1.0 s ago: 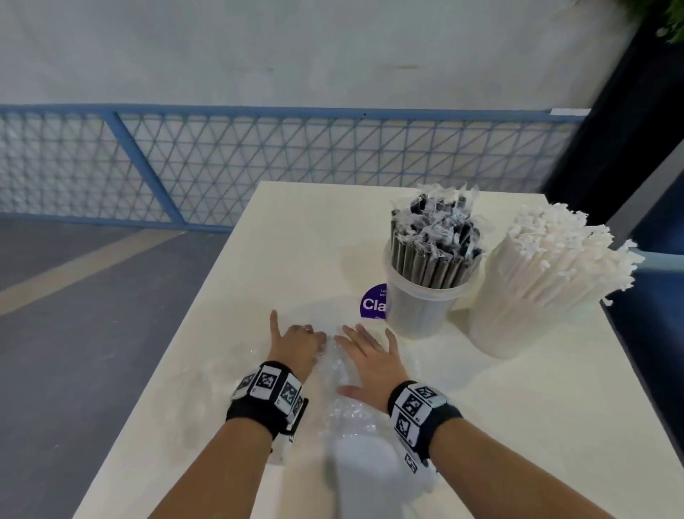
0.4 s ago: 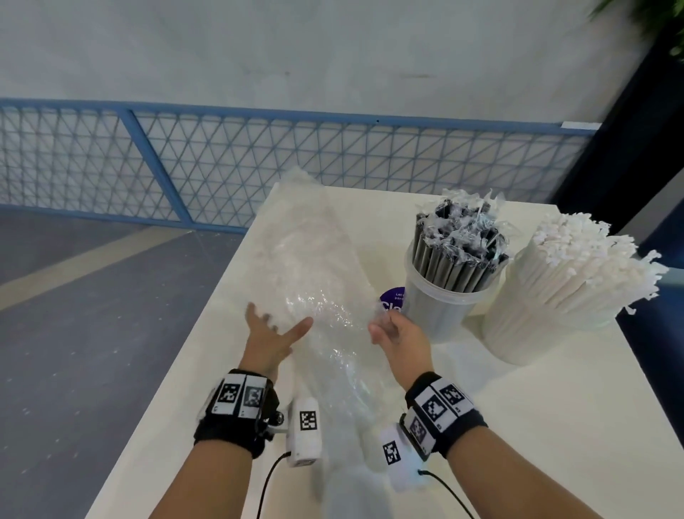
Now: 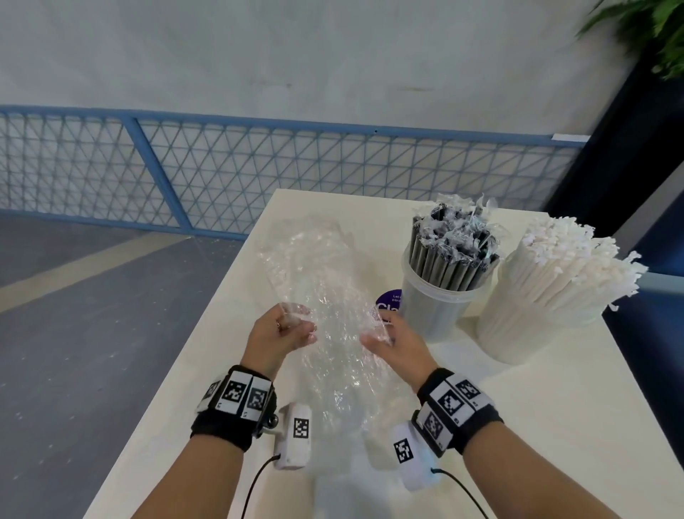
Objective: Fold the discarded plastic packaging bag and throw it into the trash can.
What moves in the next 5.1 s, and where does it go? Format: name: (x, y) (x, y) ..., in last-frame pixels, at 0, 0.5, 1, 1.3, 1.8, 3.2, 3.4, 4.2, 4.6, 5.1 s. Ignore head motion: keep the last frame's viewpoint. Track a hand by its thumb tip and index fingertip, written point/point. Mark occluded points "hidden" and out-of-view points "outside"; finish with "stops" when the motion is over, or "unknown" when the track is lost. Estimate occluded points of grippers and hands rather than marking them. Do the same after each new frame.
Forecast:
clear plastic packaging bag: (333, 326) (337, 329) (343, 335) (338, 345) (340, 338) hidden hidden hidden hidden outside
left hand: (311, 327)/(307, 318) (322, 330)/(322, 331) (318, 348)/(315, 313) (301, 315)/(304, 326) (302, 340)/(311, 320) unknown
right hand: (360, 332)/(371, 313) (359, 344)/(354, 350) (372, 315)/(370, 315) (367, 322)/(362, 303) (365, 330)/(358, 323) unknown

